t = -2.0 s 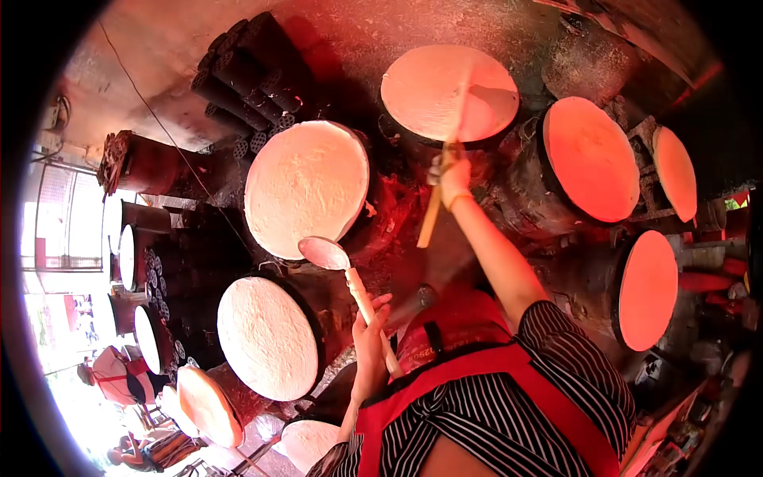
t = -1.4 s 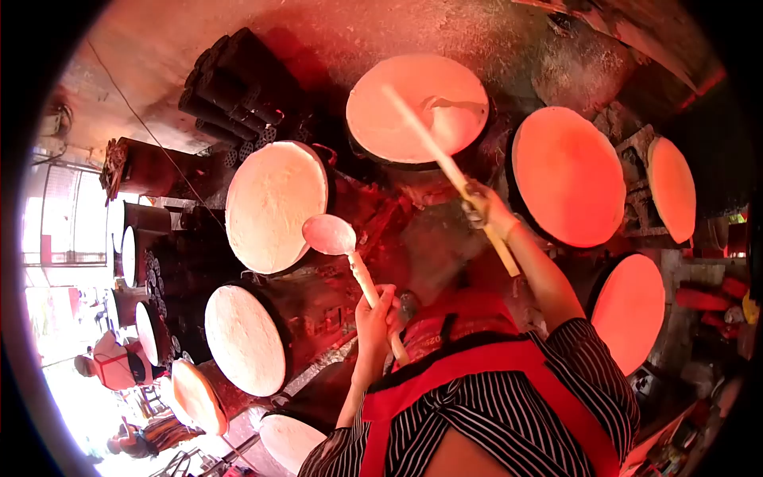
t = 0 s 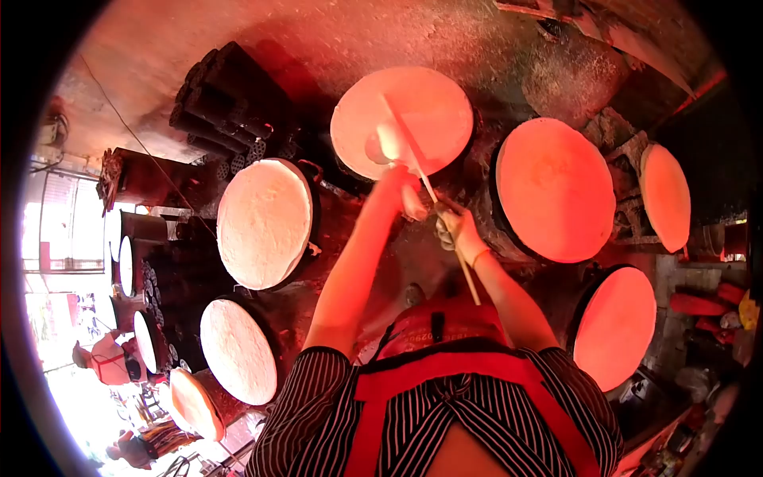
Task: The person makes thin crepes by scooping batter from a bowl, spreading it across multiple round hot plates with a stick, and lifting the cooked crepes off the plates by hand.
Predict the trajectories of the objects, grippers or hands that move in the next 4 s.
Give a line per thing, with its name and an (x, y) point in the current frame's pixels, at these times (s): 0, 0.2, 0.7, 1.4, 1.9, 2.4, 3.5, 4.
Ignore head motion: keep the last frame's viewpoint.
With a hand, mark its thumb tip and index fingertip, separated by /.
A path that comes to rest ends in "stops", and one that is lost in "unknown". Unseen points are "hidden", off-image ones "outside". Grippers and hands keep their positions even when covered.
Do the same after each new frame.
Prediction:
metal ladle with pale handle: (397, 161) (363, 180) (344, 276) (486, 280) (627, 213) (660, 202) (508, 179) (461, 246)
long flat wooden spreading stick: (430, 194) (474, 176) (401, 233) (600, 144) (717, 235) (680, 256) (576, 277) (587, 262)
thin round crepe: (554, 190) (554, 190) (554, 190) (644, 176) (688, 171) (667, 199) stops
left hand: (401, 167)/(402, 175) (367, 193)/(371, 197) (350, 287)/(346, 292) (480, 298)/(487, 295) (616, 222)/(628, 226) (658, 210)/(657, 214) (512, 187)/(507, 186) (462, 252)/(468, 273)
right hand: (443, 206)/(440, 195) (468, 187)/(465, 175) (433, 271)/(434, 251) (604, 156)/(604, 159) (716, 221)/(713, 228) (677, 247)/(674, 249) (571, 276)/(581, 271) (588, 253)/(588, 243)

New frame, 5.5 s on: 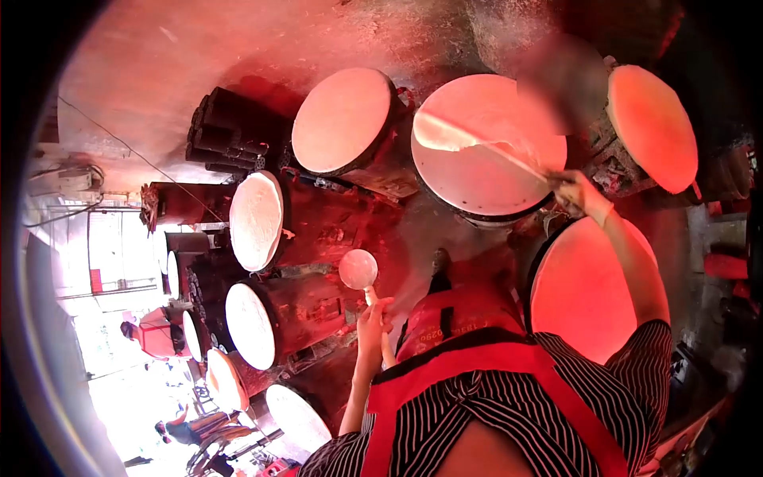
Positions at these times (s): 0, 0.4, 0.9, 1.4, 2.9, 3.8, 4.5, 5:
metal ladle with pale handle: (371, 297) (369, 275) (331, 256) (286, 282) (379, 281) (388, 238) (376, 220) (385, 232)
long flat wooden spreading stick: (522, 165) (518, 217) (479, 259) (401, 175) (503, 239) (483, 240) (473, 254) (442, 274)
left hand: (380, 302)/(390, 299) (378, 281)/(389, 281) (333, 265)/(345, 269) (293, 290)/(302, 292) (376, 294)/(388, 298) (393, 249)/(393, 251) (380, 220)/(381, 223) (392, 240)/(387, 239)
right hand: (550, 186)/(539, 173) (541, 243)/(536, 229) (464, 297)/(467, 280) (392, 184)/(401, 176) (502, 236)/(507, 218) (485, 262)/(491, 247) (466, 271)/(471, 258) (456, 310)/(465, 291)

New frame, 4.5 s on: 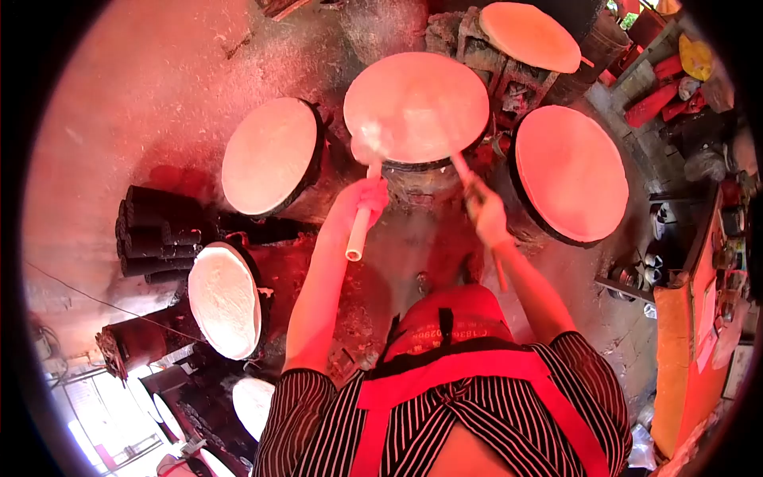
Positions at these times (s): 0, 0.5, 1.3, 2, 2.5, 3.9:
metal ladle with pale handle: (371, 182) (387, 186) (486, 109) (491, 258) (549, 244) (509, 200)
long flat wooden spreading stick: (466, 179) (449, 216) (513, 159) (619, 152) (591, 112) (495, 42)
thin round crepe: (571, 173) (571, 173) (571, 173) (571, 173) (558, 177) (535, 36)
left hand: (375, 180)/(378, 182) (396, 191)/(391, 193) (488, 110)/(488, 111) (491, 266)/(493, 265) (550, 259)/(555, 250) (518, 217)/(519, 209)
right hand: (469, 197)/(466, 184) (482, 240)/(477, 220) (520, 184)/(519, 170) (618, 160)/(616, 154) (609, 129)/(609, 126) (520, 58)/(521, 53)

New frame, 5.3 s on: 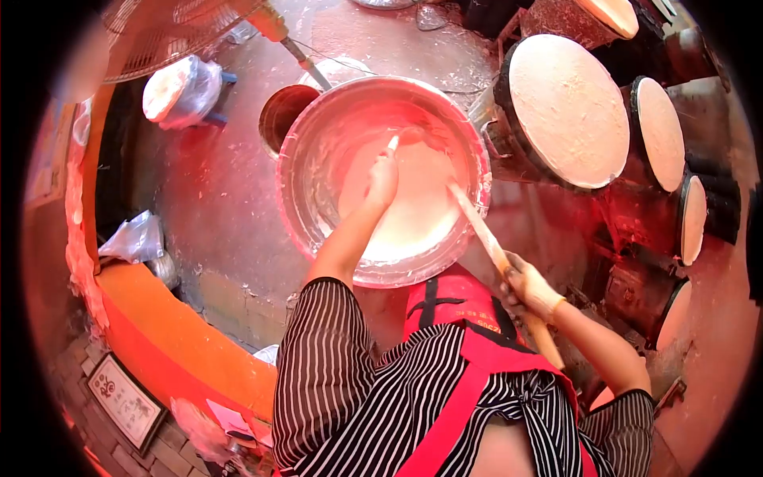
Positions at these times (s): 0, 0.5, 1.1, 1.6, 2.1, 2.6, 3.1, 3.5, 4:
metal ladle with pale handle: (391, 149) (431, 257) (250, 457) (442, 398) outside (520, 463) (555, 465) (572, 447) (580, 435)
long flat wooden spreading stick: (503, 265) (485, 301) (525, 396) (540, 395) (507, 474) (492, 465) (510, 452) (529, 445) (521, 442)
left hand: (389, 163)/(384, 158) (436, 268)/(430, 274) (290, 443)/(278, 442) (431, 403)/(423, 399) outside (516, 462)/(519, 460) (554, 464)/(549, 463) (563, 449)/(559, 446) (569, 437)/(562, 437)
right hand: (509, 272)/(502, 257) (513, 342)/(510, 313) (541, 399)/(547, 415) (507, 423)/(521, 426) outside (479, 465)/(484, 466) (506, 453)/(507, 450) (528, 443)/(527, 445) (520, 441)/(519, 440)

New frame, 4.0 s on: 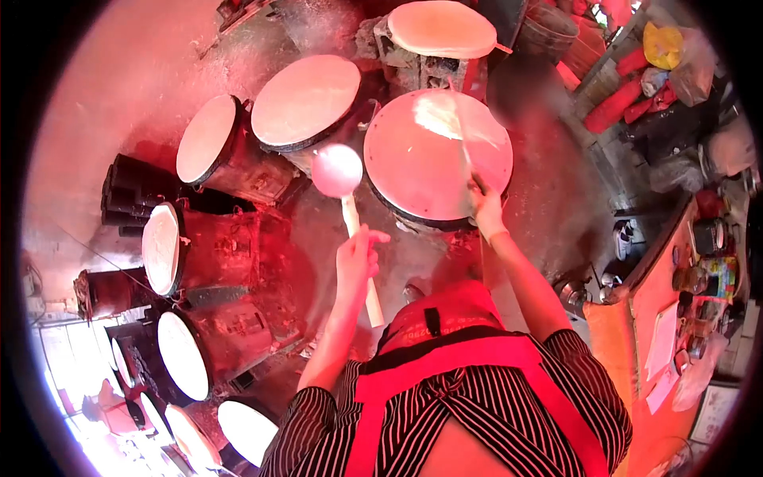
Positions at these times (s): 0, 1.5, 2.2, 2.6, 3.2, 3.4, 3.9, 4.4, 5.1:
metal ladle with pale handle: (351, 216) (431, 334) (355, 327) (314, 379) (346, 357) (361, 350) (422, 319) (426, 305) (438, 283)
long flat wooden spreading stick: (471, 173) (475, 155) (514, 243) (369, 201) (410, 247) (476, 241) (515, 209) (517, 211) (506, 203)
left hand: (371, 234)/(385, 244) (441, 331)/(454, 332) (368, 330)/(378, 335) (324, 384)/(337, 382) (358, 364)/(369, 365) (376, 357)/(388, 358) (432, 331)/(442, 326) (433, 321)/(440, 319) (447, 295)/(447, 299)
right hand: (471, 185)/(472, 175) (511, 159)/(496, 157) (520, 274)/(510, 267) (367, 209)/(373, 196) (426, 251)/(422, 238) (480, 253)/(475, 243) (527, 225)/(520, 213) (517, 215)/(515, 202) (516, 214)/(511, 203)

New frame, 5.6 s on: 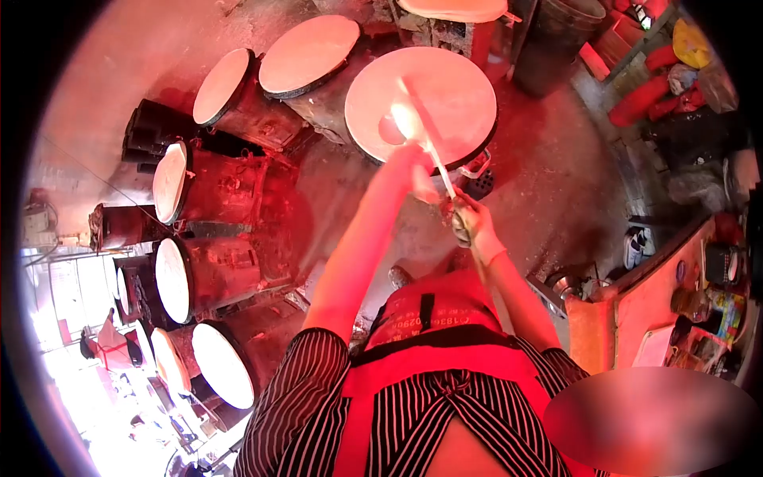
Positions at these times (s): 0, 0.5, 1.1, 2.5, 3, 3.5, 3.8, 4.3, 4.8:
metal ladle with pale handle: (408, 144) (323, 191) (211, 249) (145, 298) (169, 374) (176, 395) (153, 359) (117, 201) (156, 159)
long flat wooden spreading stick: (447, 182) (462, 185) (238, 233) (109, 226) (117, 342) (160, 330) (148, 307) (125, 177) (182, 136)
thin round crepe: (169, 181) (169, 181) (169, 181) (132, 212) (133, 357) (168, 361) stops
left hand: (420, 153)/(418, 157) (327, 195)/(331, 199) (214, 249)/(216, 252) (146, 299)/(145, 296) (168, 370)/(169, 368) (174, 392)/(176, 389) (152, 354)/(155, 354) (119, 204)/(118, 207) (158, 158)/(160, 161)
right hand: (460, 200)/(454, 191) (455, 197)/(459, 180) (251, 237)/(252, 241) (117, 228)/(119, 226) (109, 347)/(112, 348) (164, 337)/(167, 336) (148, 309)/(152, 310) (139, 148)/(130, 155) (188, 132)/(184, 132)

